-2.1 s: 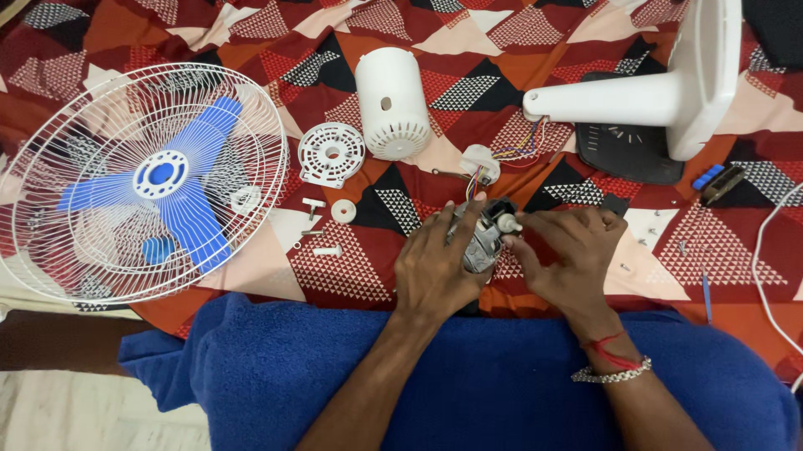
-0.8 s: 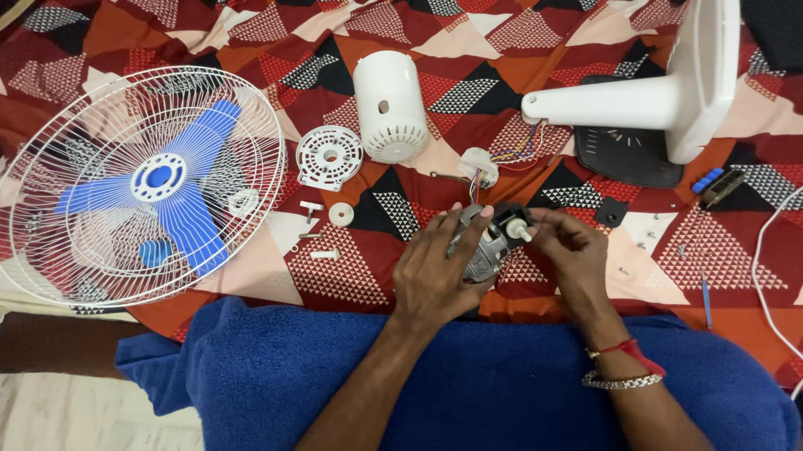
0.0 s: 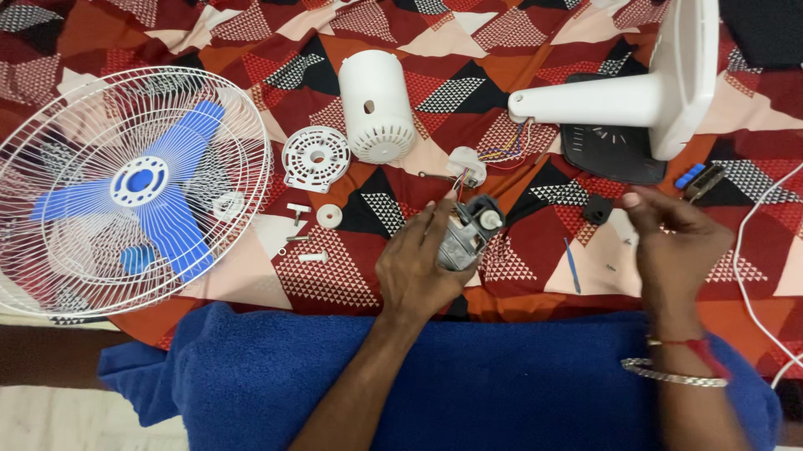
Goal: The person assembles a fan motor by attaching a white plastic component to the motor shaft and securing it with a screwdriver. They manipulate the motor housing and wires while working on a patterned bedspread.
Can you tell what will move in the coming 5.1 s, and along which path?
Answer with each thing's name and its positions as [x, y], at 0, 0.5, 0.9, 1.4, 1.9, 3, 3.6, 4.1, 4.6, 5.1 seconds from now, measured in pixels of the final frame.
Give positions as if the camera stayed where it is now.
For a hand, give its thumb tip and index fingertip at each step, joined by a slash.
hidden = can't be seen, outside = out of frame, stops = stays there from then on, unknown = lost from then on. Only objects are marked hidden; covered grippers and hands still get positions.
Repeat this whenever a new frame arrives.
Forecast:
thin blue pry tool: [572, 266] [575, 267] [573, 227] [546, 225] [514, 222] [513, 220] [509, 220] [503, 227] hidden hidden
left hand: [477, 256]/[447, 193] [488, 257]/[432, 185] [486, 263]/[451, 197] [485, 262]/[455, 196] [485, 262]/[467, 199] [493, 261]/[454, 200] [494, 255]/[448, 195] [493, 257]/[455, 199] [491, 255]/[455, 199] [488, 257]/[450, 197]
right hand: [629, 200]/[635, 193] [569, 263]/[583, 260] [577, 218]/[576, 211] [561, 232]/[559, 195] [527, 223]/[522, 217] [534, 226]/[530, 219] [523, 228]/[521, 219] [514, 238]/[509, 230] [506, 244]/[502, 232] [583, 233]/[594, 231]

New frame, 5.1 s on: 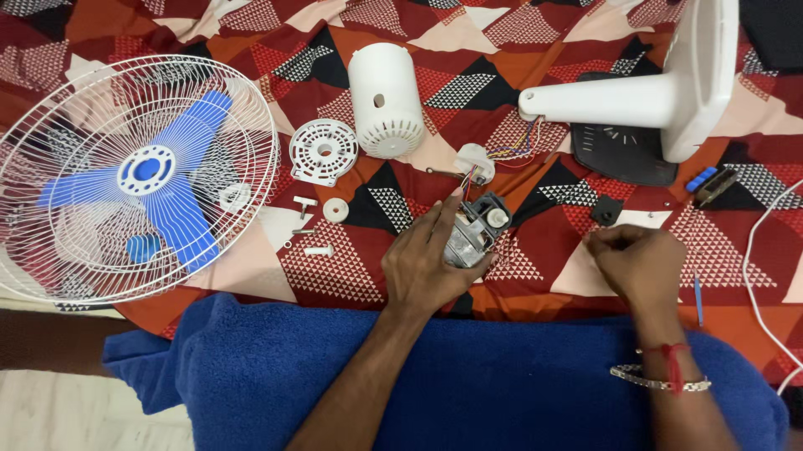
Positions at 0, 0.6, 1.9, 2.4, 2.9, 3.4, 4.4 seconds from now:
grey metal fan motor: [470, 238] [480, 249] [473, 221] [483, 231] [471, 219] [461, 223] [460, 219]
white plastic gear with stem: [497, 218] [512, 232] [504, 195] [511, 197] [468, 174] [459, 177] [449, 174]
left hand: [493, 256]/[455, 194] [499, 264]/[478, 204] [507, 240]/[441, 177] [519, 246]/[448, 189] [462, 225]/[454, 223] [465, 224]/[463, 221] [458, 216]/[460, 216]
right hand: [588, 234]/[598, 232] [515, 241]/[521, 227] [441, 298]/[443, 272] [488, 249]/[475, 231] [465, 253]/[482, 201] [500, 260]/[486, 250] [482, 275]/[483, 266]

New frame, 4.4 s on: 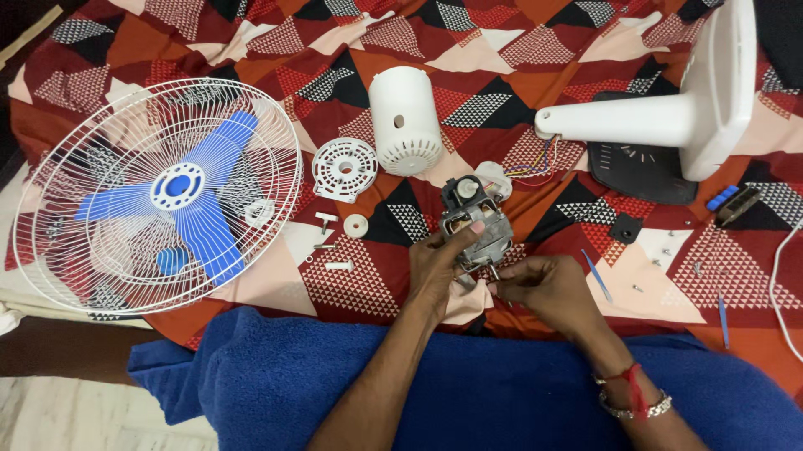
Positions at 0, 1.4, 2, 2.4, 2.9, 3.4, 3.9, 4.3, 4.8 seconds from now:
grey metal fan motor: [477, 232] [476, 231] [497, 246] [516, 265] stops
white plastic gear with stem: [467, 188] [464, 187] [495, 199] [530, 224] [533, 232] stops
left hand: [475, 230]/[477, 229] [470, 227]/[476, 227] [496, 244]/[494, 247] [521, 275]/[511, 262] [522, 285]/[512, 265] stops
right hand: [499, 288]/[499, 280] [492, 285]/[501, 274] [565, 221]/[562, 205] [543, 230]/[534, 212] [540, 244]/[541, 220] [545, 241]/[545, 191] [551, 243]/[565, 192] [547, 239]/[568, 188] [545, 244]/[547, 201]

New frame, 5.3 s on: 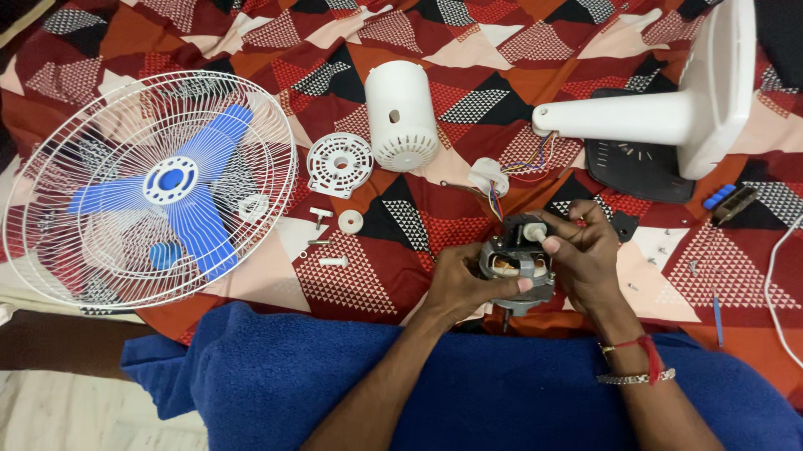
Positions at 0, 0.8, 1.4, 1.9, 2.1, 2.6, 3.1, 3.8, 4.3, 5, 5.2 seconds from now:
grey metal fan motor: [516, 269] [509, 261] [482, 228] [484, 229] [484, 230] [485, 230] [486, 231] [487, 235] [486, 232] [490, 273] [490, 274]
white plastic gear with stem: [534, 232] [521, 221] [478, 186] [481, 186] [480, 187] [483, 187] [485, 188] [489, 190] [486, 189] [524, 253] [522, 253]
left hand: [527, 284]/[514, 265] [520, 273]/[511, 256] [485, 235]/[481, 225] [485, 236]/[482, 225] [486, 236]/[483, 226] [487, 240]/[482, 229] [485, 240]/[482, 230] [488, 242]/[488, 228] [486, 238]/[484, 231] [505, 288]/[483, 278] [504, 290]/[483, 279]
right hand: [550, 242]/[567, 211] [537, 225]/[553, 215] [499, 304]/[487, 295] [495, 285]/[488, 286] [489, 289]/[491, 290] [499, 288]/[498, 282] [504, 289]/[499, 274] [502, 288]/[505, 258] [524, 277]/[537, 250] [590, 270]/[602, 260] [586, 268]/[593, 261]

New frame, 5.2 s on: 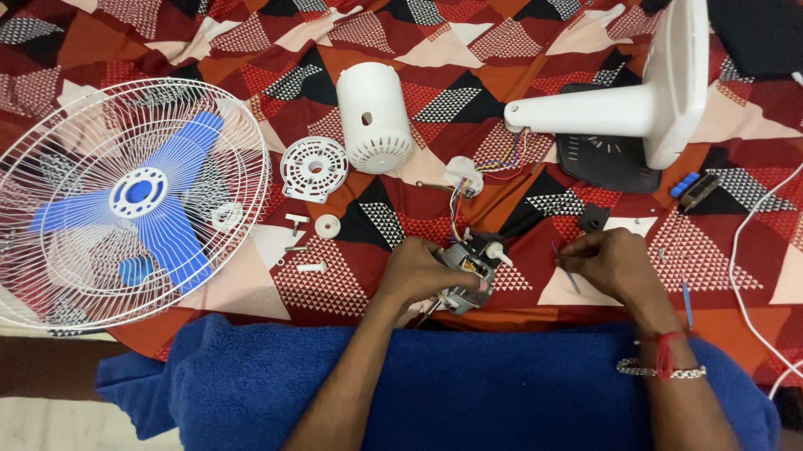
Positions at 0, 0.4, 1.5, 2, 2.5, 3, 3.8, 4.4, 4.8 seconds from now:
grey metal fan motor: [465, 273] [461, 274] [430, 256] [434, 244] stops
white plastic gear with stem: [496, 251] [496, 276] [457, 258] [456, 250] hidden hidden hidden hidden hidden
black square gearbox cover: [593, 218] [593, 218] [568, 209] [482, 245] [458, 242] stops
small metal screw: [583, 290] [583, 290] [583, 290] [583, 290] [583, 290] [583, 290] [583, 290] [583, 290] [544, 277]
left hand: [479, 288]/[459, 278] [461, 307]/[438, 279] [419, 244]/[415, 229] [436, 261]/[428, 214] [451, 272]/[443, 217] [452, 274]/[450, 220] [460, 269]/[452, 227] [452, 265]/[452, 228] [453, 264]/[450, 229]
right hand: [561, 262]/[567, 255] [579, 248]/[584, 240] [554, 230]/[640, 170] [478, 270]/[533, 192] [459, 268]/[508, 196] [463, 266]/[503, 198] [466, 264]/[506, 197] [580, 256]/[598, 252] [623, 291]/[625, 288]

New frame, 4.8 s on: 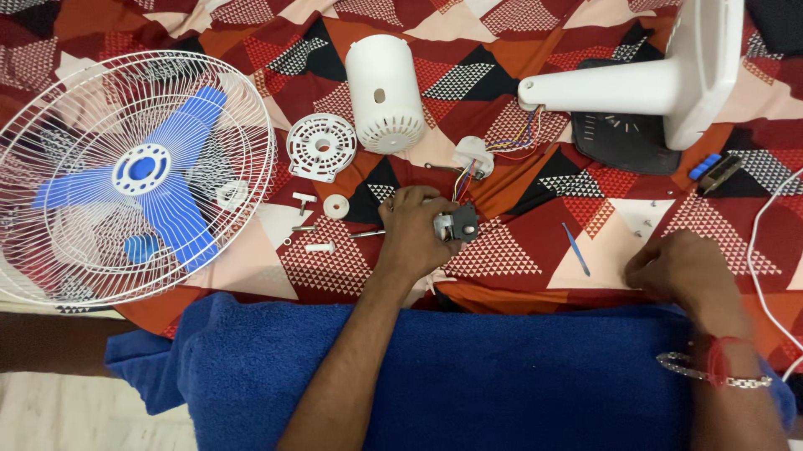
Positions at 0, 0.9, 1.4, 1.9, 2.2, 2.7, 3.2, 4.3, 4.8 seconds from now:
small metal screw: [579, 261] [485, 224] [479, 218] [475, 216] [471, 213] hidden hidden hidden hidden
right hand: [632, 276]/[634, 273] [494, 225]/[490, 216] [486, 222]/[491, 205] [483, 217]/[495, 200] [477, 219]/[481, 210] stops

